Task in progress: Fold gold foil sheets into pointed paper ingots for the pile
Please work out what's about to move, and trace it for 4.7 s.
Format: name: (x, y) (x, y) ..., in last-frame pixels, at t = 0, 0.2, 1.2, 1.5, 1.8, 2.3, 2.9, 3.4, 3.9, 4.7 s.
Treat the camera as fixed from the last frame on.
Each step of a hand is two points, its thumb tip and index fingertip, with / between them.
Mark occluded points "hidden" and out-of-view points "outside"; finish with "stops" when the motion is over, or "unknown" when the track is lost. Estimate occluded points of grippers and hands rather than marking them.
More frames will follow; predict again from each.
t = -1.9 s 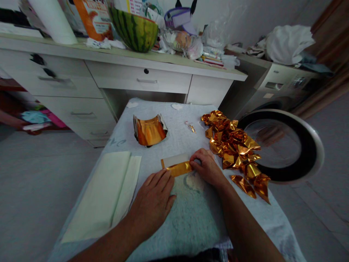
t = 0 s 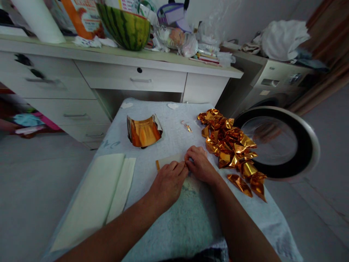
left hand: (182, 175)/(188, 170) (182, 175)/(188, 170) (181, 177)/(188, 170) (181, 176)/(188, 169) (182, 174)/(187, 170) (180, 173)/(184, 172) (182, 164)/(184, 166) stops

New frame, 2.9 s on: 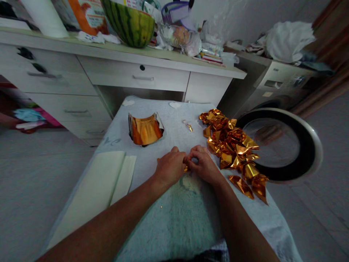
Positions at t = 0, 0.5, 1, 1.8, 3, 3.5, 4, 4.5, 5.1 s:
left hand: (183, 163)/(185, 166) (184, 162)/(186, 165) (183, 163)/(184, 168) (184, 163)/(185, 167) (181, 176)/(189, 168) (182, 173)/(188, 168) (184, 172)/(186, 172) (185, 172)/(185, 172) (186, 170)/(186, 171)
right hand: (188, 161)/(187, 163) (189, 162)/(187, 163) (188, 163)/(187, 165) (188, 160)/(187, 163) (190, 164)/(187, 165) (192, 168)/(189, 169) (193, 173)/(191, 174) (196, 172)/(193, 174) (194, 169)/(188, 165)

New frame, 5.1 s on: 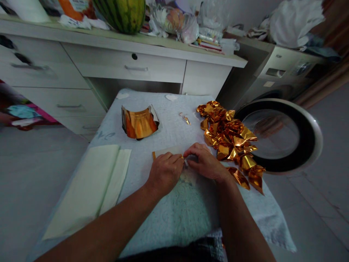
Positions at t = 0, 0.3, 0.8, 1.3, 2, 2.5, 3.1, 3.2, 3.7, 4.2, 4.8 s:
tiny gold foil scrap: hidden hidden hidden hidden hidden hidden hidden hidden (188, 146) (187, 129) (183, 121)
left hand: (182, 163)/(182, 164) (182, 162)/(183, 163) (182, 162)/(182, 165) (182, 163)/(183, 164) (182, 161)/(182, 166) (181, 161)/(182, 165) (179, 160)/(181, 162) (179, 160)/(181, 162) (180, 164)/(182, 164) (179, 172)/(184, 165) (178, 172)/(183, 164)
right hand: (190, 162)/(184, 158) (187, 160)/(184, 161) (189, 161)/(184, 162) (186, 155)/(189, 163) (185, 159)/(185, 162) (186, 159)/(186, 162) (189, 155)/(187, 158) (188, 154)/(188, 157) (190, 146)/(188, 150) (188, 133)/(188, 135) (190, 139)/(185, 136)

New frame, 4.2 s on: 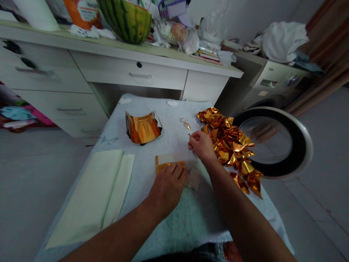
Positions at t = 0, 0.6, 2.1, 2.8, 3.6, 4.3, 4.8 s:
tiny gold foil scrap: (189, 135) (186, 127) hidden hidden hidden hidden hidden
left hand: (181, 177)/(186, 170) (181, 177)/(186, 169) (160, 174)/(165, 172) (153, 171)/(159, 170) (162, 178)/(170, 176) (165, 174)/(168, 178) (164, 173)/(165, 177)
right hand: (190, 139)/(190, 140) (192, 144)/(187, 141) (179, 171)/(176, 170) (180, 171)/(176, 172) (173, 178)/(170, 174) (173, 176)/(174, 176) (173, 172)/(174, 174)

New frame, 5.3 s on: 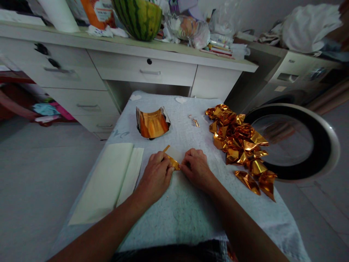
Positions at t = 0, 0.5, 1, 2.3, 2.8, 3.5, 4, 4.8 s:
left hand: (171, 166)/(172, 171) (171, 167)/(172, 171) (173, 167)/(179, 166) (172, 167)/(179, 165) (171, 167)/(179, 165) (168, 171)/(179, 166) (163, 158)/(168, 147) (161, 153)/(154, 139)
right hand: (180, 166)/(182, 168) (180, 165)/(183, 168) (182, 164)/(183, 163) (191, 168)/(183, 157) (185, 166)/(182, 154) (183, 166)/(184, 152) (182, 167)/(183, 152) (190, 153)/(191, 147)

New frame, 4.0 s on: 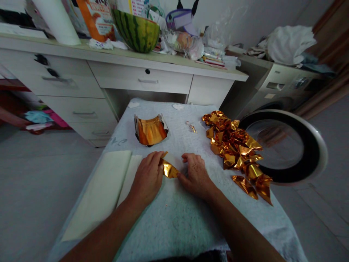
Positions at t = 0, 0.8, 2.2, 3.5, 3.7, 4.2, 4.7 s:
gold foil sheet with white backing: (171, 166) (168, 160) (174, 169) stops
left hand: (161, 165)/(166, 153) (159, 160)/(153, 146) (169, 169)/(173, 163) (172, 176)/(181, 165) stops
right hand: (181, 173)/(181, 158) (188, 159)/(189, 154) (181, 165)/(179, 156) (183, 164)/(177, 163) (185, 165)/(177, 160) (185, 167)/(177, 158) (189, 172)/(178, 168)

